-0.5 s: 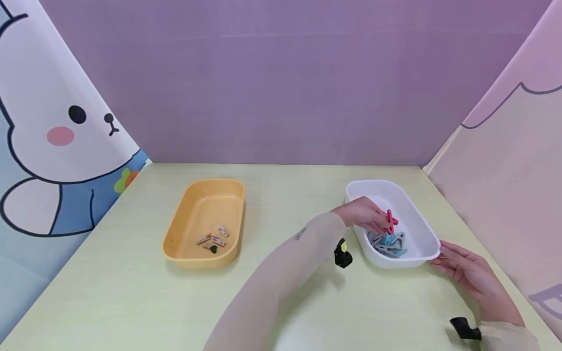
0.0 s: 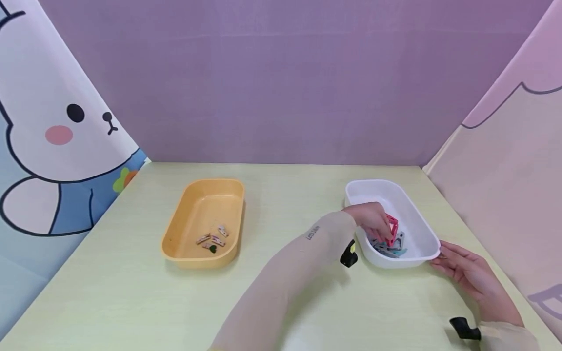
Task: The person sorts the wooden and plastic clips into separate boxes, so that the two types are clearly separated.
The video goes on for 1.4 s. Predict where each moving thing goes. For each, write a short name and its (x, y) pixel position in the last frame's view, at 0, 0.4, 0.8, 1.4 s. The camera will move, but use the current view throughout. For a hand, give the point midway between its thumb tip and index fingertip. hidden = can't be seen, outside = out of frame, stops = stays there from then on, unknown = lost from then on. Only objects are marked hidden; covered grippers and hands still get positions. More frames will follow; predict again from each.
red plastic clip: (391, 232) (399, 244) (396, 252) (396, 252)
left hand: (391, 241) (394, 252) (395, 245) unknown

